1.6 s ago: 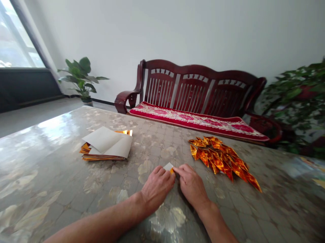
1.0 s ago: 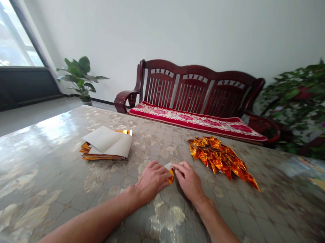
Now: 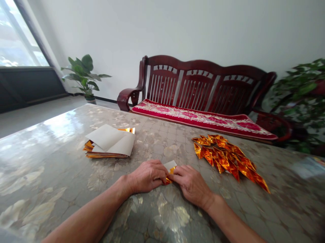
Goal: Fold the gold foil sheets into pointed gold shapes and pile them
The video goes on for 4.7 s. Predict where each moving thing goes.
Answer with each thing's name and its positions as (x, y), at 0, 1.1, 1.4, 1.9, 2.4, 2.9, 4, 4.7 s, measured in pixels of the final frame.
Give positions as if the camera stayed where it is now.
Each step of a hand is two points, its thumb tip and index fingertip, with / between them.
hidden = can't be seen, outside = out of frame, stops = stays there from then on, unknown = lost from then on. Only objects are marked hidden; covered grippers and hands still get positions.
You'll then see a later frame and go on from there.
left hand: (164, 180)/(167, 187) (164, 184)/(166, 186) (165, 194)/(163, 180) (160, 182)/(166, 181) (160, 179)/(158, 179) (159, 177)/(157, 180) (162, 187)/(162, 187) (161, 186)/(162, 185)

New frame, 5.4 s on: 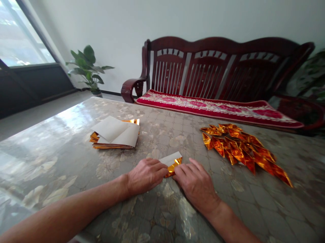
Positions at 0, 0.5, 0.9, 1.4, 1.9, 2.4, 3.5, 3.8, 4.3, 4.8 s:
right hand: (175, 173)/(177, 175) (180, 171)/(177, 175) (179, 174)/(177, 177) (175, 177)/(177, 179) (174, 170)/(175, 174) (171, 167)/(175, 172) (172, 165)/(173, 171) (173, 166)/(174, 171) (172, 165)/(174, 169) (178, 163)/(174, 166)

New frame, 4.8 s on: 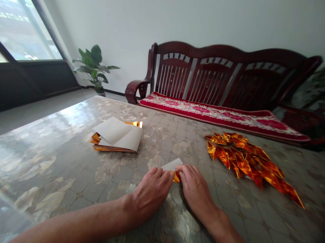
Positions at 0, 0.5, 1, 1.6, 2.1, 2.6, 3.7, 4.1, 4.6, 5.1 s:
gold foil paper sheet: (174, 171) (175, 171) (174, 170) (172, 173) (172, 172) (171, 175) (170, 177) (170, 178) (171, 178) (171, 182)
left hand: (166, 184)/(170, 180) (167, 184)/(171, 181) (175, 198)/(177, 181) (171, 176)/(170, 182) (167, 173)/(168, 158) (167, 172)/(165, 167) (164, 177)/(163, 177) (166, 177)/(160, 179) (164, 174)/(160, 168) (165, 177)/(164, 174)
right hand: (181, 171)/(177, 175) (184, 173)/(178, 170) (181, 176)/(176, 172) (179, 172)/(177, 170) (181, 172)/(180, 168) (181, 172)/(178, 173) (180, 177)/(176, 179) (178, 177)/(180, 183) (178, 177)/(180, 177) (179, 179)/(178, 179)

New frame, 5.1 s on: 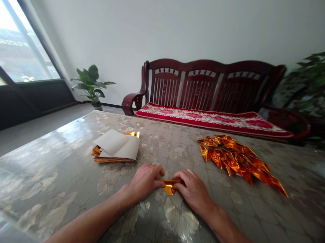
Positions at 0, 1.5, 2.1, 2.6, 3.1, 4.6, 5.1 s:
gold foil paper sheet: (170, 186) (171, 173) (175, 175) (172, 177) (173, 176) (181, 183) (179, 183)
left hand: (163, 183)/(162, 179) (159, 169)/(160, 172) (167, 170)/(168, 175) (172, 175)/(171, 180) (166, 172)/(167, 173) (183, 174)/(180, 179) (182, 172)/(179, 176)
right hand: (177, 183)/(175, 182) (184, 174)/(185, 164) (185, 172)/(186, 168) (175, 176)/(173, 179) (183, 177)/(177, 166) (186, 171)/(188, 165) (186, 169)/(185, 174)

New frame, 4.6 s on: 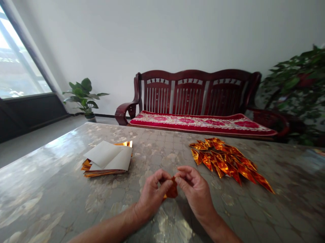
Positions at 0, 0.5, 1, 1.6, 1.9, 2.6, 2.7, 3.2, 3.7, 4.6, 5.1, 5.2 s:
gold foil paper sheet: (172, 189) (170, 190) (169, 194) (170, 193) (179, 195) (171, 169) (172, 171) (169, 169) (172, 171) (171, 175) (172, 177) (172, 179)
left hand: (173, 180)/(171, 185) (172, 178)/(171, 183) (173, 179)/(171, 183) (172, 175)/(169, 183) (175, 175)/(176, 176) (163, 165)/(160, 172) (164, 166)/(161, 173) (165, 166)/(163, 171) (167, 168)/(165, 175) (169, 172)/(165, 177) (164, 176)/(164, 174) (164, 178)/(166, 177)
right hand: (176, 176)/(178, 170) (176, 175)/(175, 180) (177, 177)/(174, 180) (175, 175)/(177, 171) (176, 176)/(179, 172) (176, 173)/(174, 167) (176, 171)/(174, 169) (186, 165)/(182, 166) (182, 168)/(180, 162) (181, 168)/(183, 164) (180, 178)/(181, 179) (180, 180)/(181, 181)

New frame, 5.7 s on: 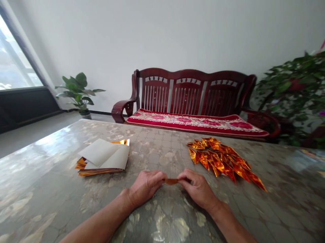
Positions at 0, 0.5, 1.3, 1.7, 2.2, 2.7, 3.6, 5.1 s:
left hand: (164, 182)/(168, 183) (162, 177)/(166, 177) (164, 178)/(166, 179) (164, 179)/(167, 181) (165, 180)/(169, 181) (165, 180)/(167, 182) (165, 182)/(171, 183) (168, 185)/(170, 188)
right hand: (179, 180)/(177, 183) (179, 181)/(172, 179) (179, 181)/(176, 183) (179, 181)/(175, 182) (180, 181)/(174, 182) (179, 183)/(171, 181) (178, 184)/(171, 184) (173, 186)/(171, 190)

